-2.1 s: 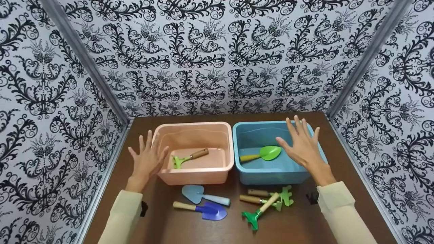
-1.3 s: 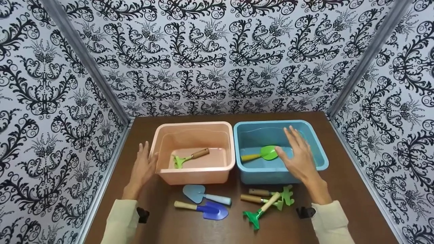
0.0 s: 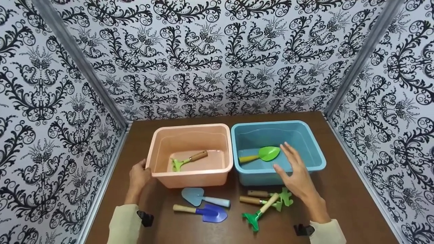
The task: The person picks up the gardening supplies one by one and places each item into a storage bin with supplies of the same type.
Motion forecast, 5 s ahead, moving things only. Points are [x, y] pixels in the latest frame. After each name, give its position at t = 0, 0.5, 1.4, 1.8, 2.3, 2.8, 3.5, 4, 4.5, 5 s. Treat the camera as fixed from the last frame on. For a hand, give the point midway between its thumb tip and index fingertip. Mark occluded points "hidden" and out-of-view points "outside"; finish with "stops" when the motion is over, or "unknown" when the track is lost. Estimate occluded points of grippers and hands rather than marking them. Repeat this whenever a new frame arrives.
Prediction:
right hand: [279, 158] [278, 162] [270, 184] [267, 192] [264, 200] [265, 204] [267, 210] [267, 209] [268, 209] [266, 206]

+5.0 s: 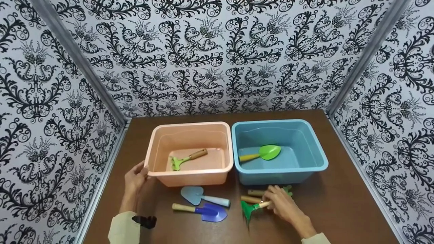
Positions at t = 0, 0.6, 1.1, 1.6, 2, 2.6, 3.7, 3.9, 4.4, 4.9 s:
dark green hand rake with pale wooden handle: [260, 205] [256, 202] [252, 198] [249, 190] [244, 183] [236, 174] [212, 171] [208, 171] [209, 158] [207, 152]
right hand: [266, 206] [263, 203] [259, 200] [257, 192] [252, 186] [243, 176] [220, 174] [217, 173] [217, 160] [215, 154]

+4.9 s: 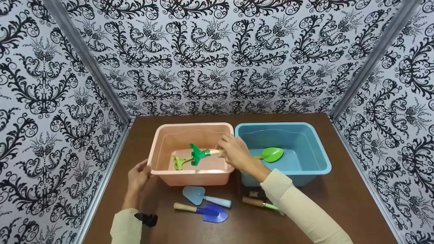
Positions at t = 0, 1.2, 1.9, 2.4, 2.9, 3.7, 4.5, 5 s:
dark green hand rake with pale wooden handle: [210, 152] [203, 145] [199, 151] [200, 154] [201, 155] [208, 164] [214, 163] [219, 162]
right hand: [218, 154] [210, 144] [208, 146] [207, 150] [207, 152] [212, 163] [213, 162] [218, 149]

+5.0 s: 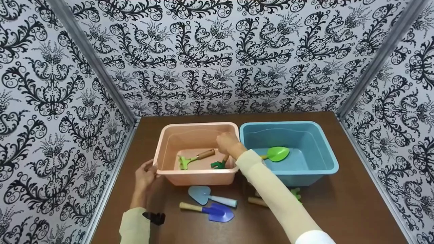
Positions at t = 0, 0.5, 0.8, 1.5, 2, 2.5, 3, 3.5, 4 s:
right hand: [223, 148] [224, 148] [223, 145] [225, 149] [230, 154] [232, 161] [238, 171] [244, 181] [250, 190]

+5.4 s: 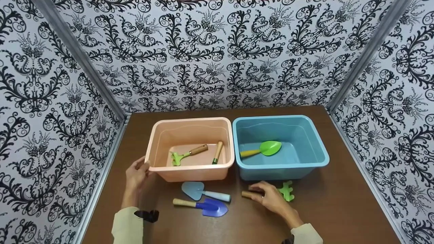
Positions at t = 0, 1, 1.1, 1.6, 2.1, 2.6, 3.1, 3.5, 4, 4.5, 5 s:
light green hand rake with brown wooden handle: [262, 198] [260, 198] [260, 198] [256, 200] [248, 199] [244, 195] [243, 186] [238, 181] [235, 176] [226, 171] [219, 161]
right hand: [252, 194] [255, 197] [255, 196] [250, 195] [246, 191] [244, 186] [243, 177] [237, 172] [232, 166] [223, 163] [218, 152]

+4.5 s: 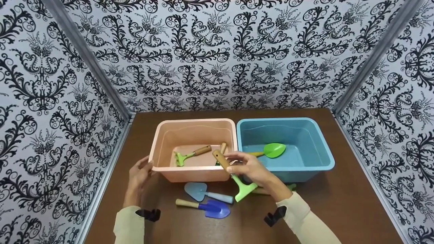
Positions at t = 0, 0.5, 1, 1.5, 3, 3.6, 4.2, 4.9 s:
light green hand rake with brown wooden handle: [233, 175] [226, 164] [222, 156] [214, 152] [213, 139] [212, 147] [209, 155] [212, 160]
right hand: [226, 164] [221, 153] [219, 145] [212, 141] [207, 133] [203, 143] [202, 152] [206, 154]

